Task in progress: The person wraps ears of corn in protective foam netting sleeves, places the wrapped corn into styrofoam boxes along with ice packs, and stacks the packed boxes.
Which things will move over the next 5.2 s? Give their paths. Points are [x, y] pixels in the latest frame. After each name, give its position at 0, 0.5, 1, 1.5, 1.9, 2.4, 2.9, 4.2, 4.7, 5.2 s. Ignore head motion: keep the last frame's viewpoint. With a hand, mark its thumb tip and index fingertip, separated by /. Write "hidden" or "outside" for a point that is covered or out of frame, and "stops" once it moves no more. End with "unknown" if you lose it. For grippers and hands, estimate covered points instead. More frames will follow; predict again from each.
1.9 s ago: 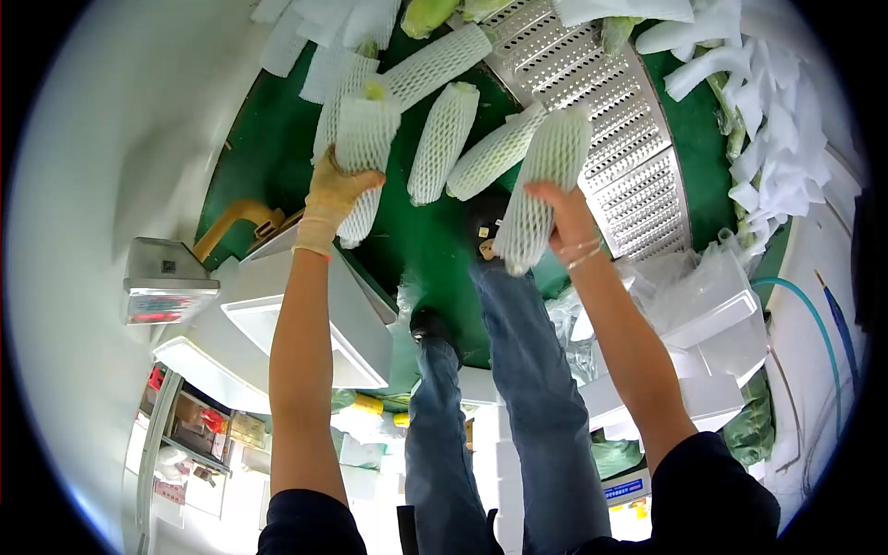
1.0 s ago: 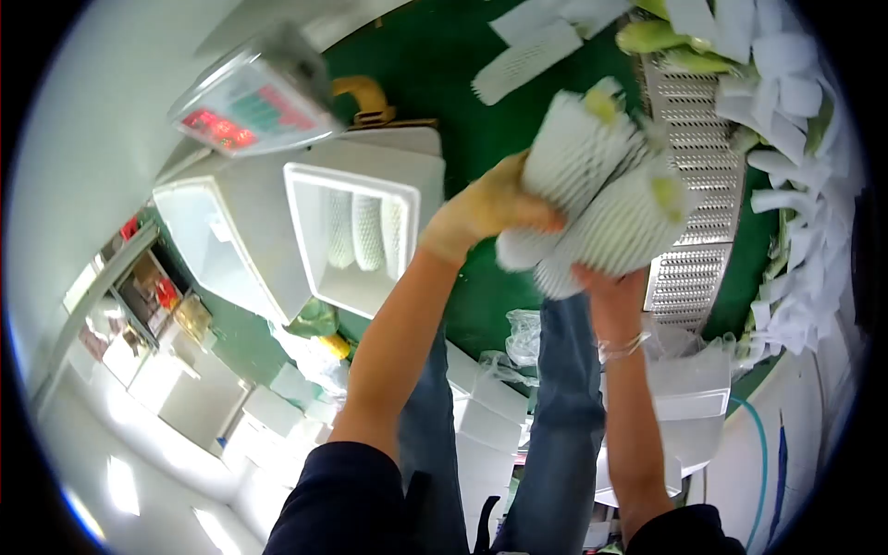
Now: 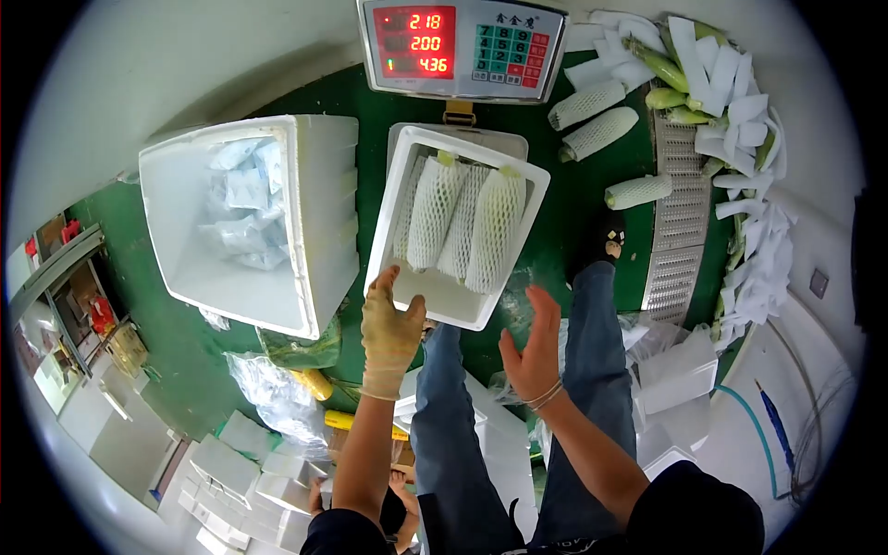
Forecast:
corn ear in foam net: [433, 211] [433, 211] [450, 195] [432, 197] [418, 199] [414, 197] [414, 213] stops
corn ear in foam net: [495, 229] [494, 212] [647, 228] [659, 215] stops
corn ear in foam net: [638, 191] [638, 191] [638, 191] [624, 183] [530, 216] [534, 252] [484, 229] stops
corn ear in foam net: [463, 222] [463, 222] [492, 201] [450, 203] [461, 200] [454, 204] [449, 217] stops
ice pack: hidden hidden hidden hidden hidden hidden hidden [271, 171] [289, 160] [263, 343]
left hand: [416, 299]/[392, 271] [431, 304]/[416, 278] [494, 230]/[481, 184] [458, 237]/[433, 194] [468, 231]/[442, 195] [458, 237]/[428, 215] [449, 354]/[430, 337] [407, 378]/[405, 364] [357, 364]/[362, 356] [381, 381]/[376, 371]
right hand: [511, 333]/[531, 293] [472, 231]/[515, 202] [651, 210]/[667, 224] [639, 199]/[641, 177] [527, 205]/[550, 187] [525, 240]/[552, 205] [539, 393]/[545, 367] [404, 223]/[406, 182] [297, 179]/[273, 146] [288, 375]/[257, 308]

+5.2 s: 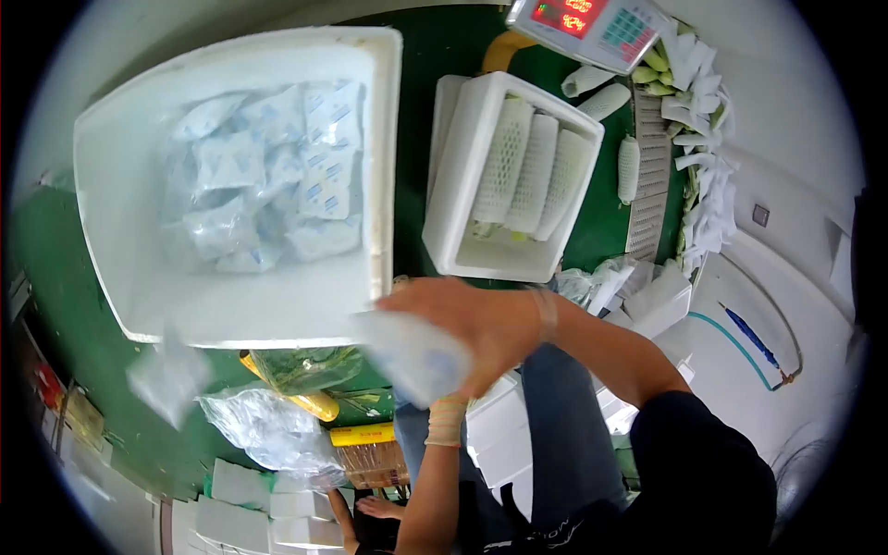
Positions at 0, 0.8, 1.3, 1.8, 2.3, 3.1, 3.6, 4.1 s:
corn ear in foam net: [502, 161] [502, 161] [483, 147] [597, 382] [467, 408] [459, 422] [469, 422] hidden
corn ear in foam net: [561, 185] [561, 185] [550, 181] [611, 424] [505, 426] [503, 426] [509, 428] hidden
corn ear in foam net: [531, 173] [531, 173] [517, 165] [603, 406] [486, 419] [481, 426] [489, 427] hidden
small white styrofoam box: [518, 180] [518, 180] [505, 179] [583, 402] [469, 404] [452, 415] stops
ice pack: [413, 357] [496, 244] [500, 250] [573, 468] hidden hidden hidden hidden
left hand: [460, 367]/[451, 359] [506, 360]/[502, 354] [448, 200]/[450, 193] [571, 412]/[565, 407] [442, 421]/[436, 411] [503, 397]/[513, 382] [502, 402]/[512, 381] [579, 170]/[571, 163]
right hand: [462, 387]/[382, 306] [512, 263]/[516, 254] [540, 230]/[551, 209] [584, 458]/[593, 444] [495, 453]/[512, 444] [419, 450]/[415, 449] [436, 448]/[436, 448] [612, 375]/[605, 372]

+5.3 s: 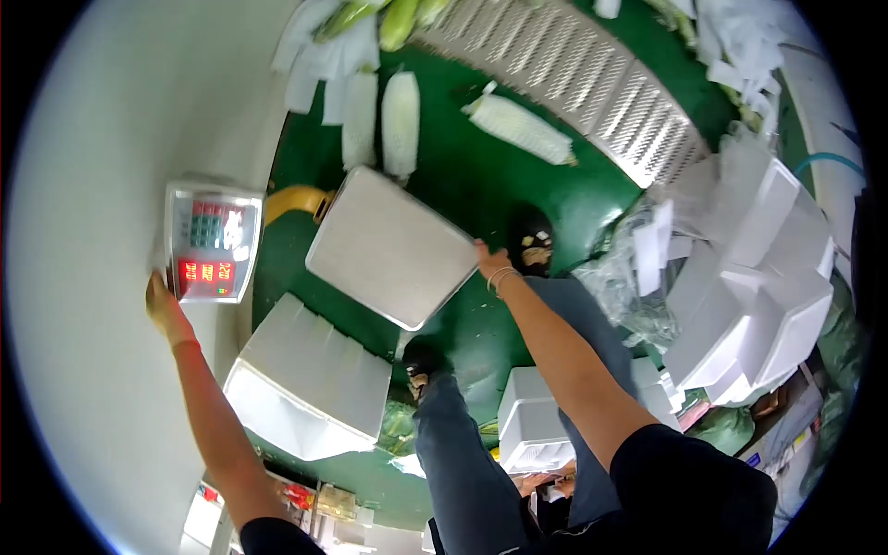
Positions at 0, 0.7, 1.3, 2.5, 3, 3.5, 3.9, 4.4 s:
corn ear in foam net: [522, 128] [522, 128] [544, 120] stops
corn ear in foam net: [400, 125] [400, 125] [487, 73] stops
corn ear in foam net: [359, 122] [359, 122] [451, 80] stops
bunch of white foam net sleeves: [652, 250] [652, 250] [717, 204] [536, 61] stops
white foam net sleeve: hidden hidden hidden hidden hidden [536, 39] [539, 27] [517, 55]
white foam net sleeve: hidden hidden hidden [346, 95] [334, 102] [404, 65] outside outside
left hand: [157, 275]/[159, 271] [387, 154]/[340, 127] [490, 110]/[443, 92] [391, 59]/[384, 64] [364, 68]/[331, 65] [406, 89]/[397, 78] outside outside
right hand: [478, 236]/[490, 248] [649, 276]/[683, 253] [704, 228]/[715, 212] [558, 124]/[545, 106] [537, 5]/outside [544, 33]/[526, 16] [555, 37]/[527, 20] [514, 15]/outside

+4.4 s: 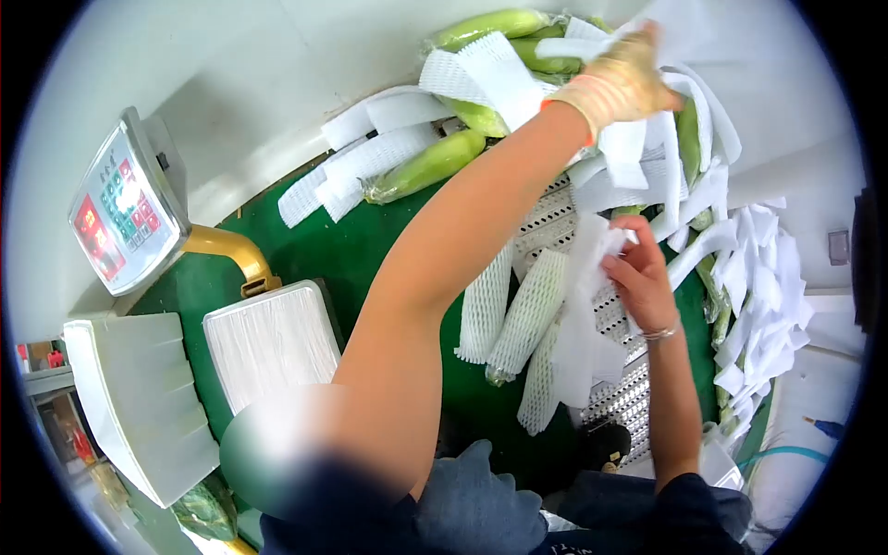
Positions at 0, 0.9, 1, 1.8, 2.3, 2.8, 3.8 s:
white foam net sleeve: [583, 305] [429, 137] [421, 168] [396, 192] [409, 278] [447, 383] [446, 358]
green corn ear: [427, 164] [450, 150] [448, 153] [412, 225] [410, 292] [446, 383] [446, 353]
white foam net sleeve: hidden hidden hidden [336, 240] [336, 240] [336, 240] [529, 207]
left hand: [658, 90]/[643, 40] [401, 136]/[395, 133] [405, 161]/[396, 155] [383, 215]/[385, 214] [387, 280]/[383, 267] [461, 363]/[423, 322] [489, 68]/[482, 49]
right hand: [613, 256]/[618, 217] [427, 164]/[415, 163] [413, 190]/[414, 192] [427, 189]/[426, 198] [436, 268]/[432, 278] [401, 306]/[403, 287] [590, 150]/[588, 128]

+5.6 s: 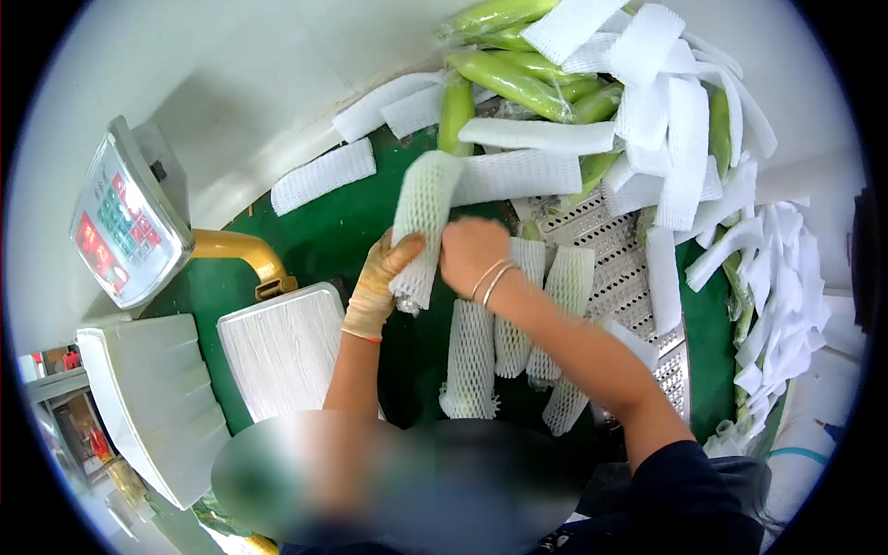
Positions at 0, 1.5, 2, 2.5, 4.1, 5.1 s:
green corn ear: [422, 230] [449, 301] stops
white foam net sleeve: [422, 230] [448, 303] stops
green corn ear: [455, 111] [460, 127] [438, 189] [497, 275] [483, 429] [483, 429]
white foam net sleeve: [516, 175] [420, 148] [428, 165] [497, 269] [483, 429] [483, 429]
green corn ear: [511, 83] [511, 83] [511, 83] [511, 83] [403, 158] [430, 165]
white foam net sleeve: [536, 135] [536, 135] [536, 135] [536, 135] [417, 199] [424, 161]
left hand: [418, 240]/[416, 227] [442, 138]/[435, 135] [424, 217]/[423, 210] [467, 280]/[463, 255] [425, 169]/[416, 165] [444, 201]/[443, 202]
right hand: [451, 246]/[455, 243] [467, 133]/[474, 147] [472, 161]/[481, 182] [520, 267]/[541, 276] [455, 163]/[460, 178] [452, 186]/[462, 160]

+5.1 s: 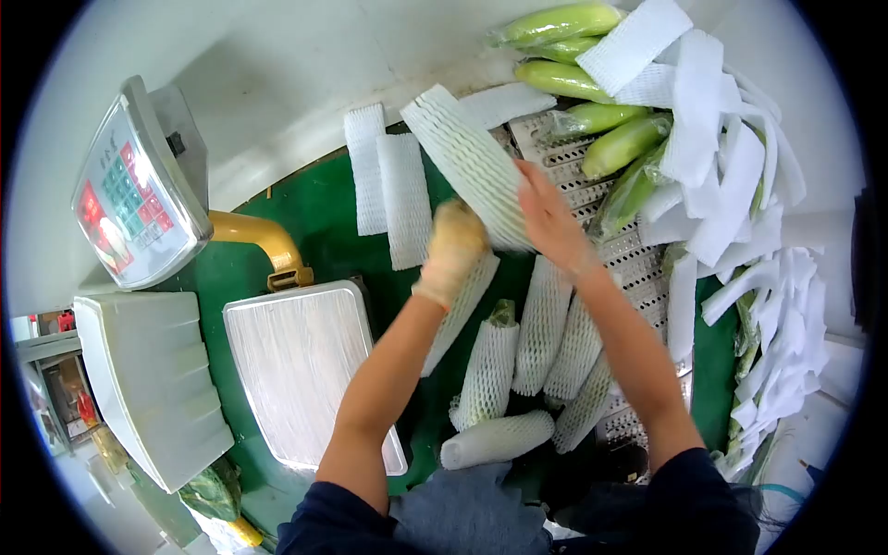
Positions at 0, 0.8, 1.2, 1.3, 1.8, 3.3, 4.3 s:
green corn ear: [472, 169] [550, 419] stops
white foam net sleeve: [466, 164] [550, 419] stops
green corn ear: [624, 146] [624, 146] [624, 146] [624, 146] [615, 165] [460, 226] [505, 224]
white foam net sleeve: [405, 200] [548, 201] [695, 319] [625, 290] [637, 248] [458, 223] [504, 226]
white foam net sleeve: [366, 169] [565, 93] [668, 65] [668, 65] [668, 65] hidden hidden
white foam net sleeve: hidden hidden hidden hidden [602, 110] [513, 188] [553, 235]
left hand: [482, 209]/[479, 209] [580, 152]/[564, 104] [672, 136]/[686, 117] [651, 214]/[653, 207] [630, 203]/[601, 191] [454, 225]/[434, 192] [630, 224]/[627, 213]
right hand: [503, 199]/[512, 171] [600, 162]/[615, 129] [668, 259]/[655, 235] [652, 243]/[645, 227] [620, 229]/[616, 232] [558, 143]/[562, 113] [647, 217]/[648, 209]

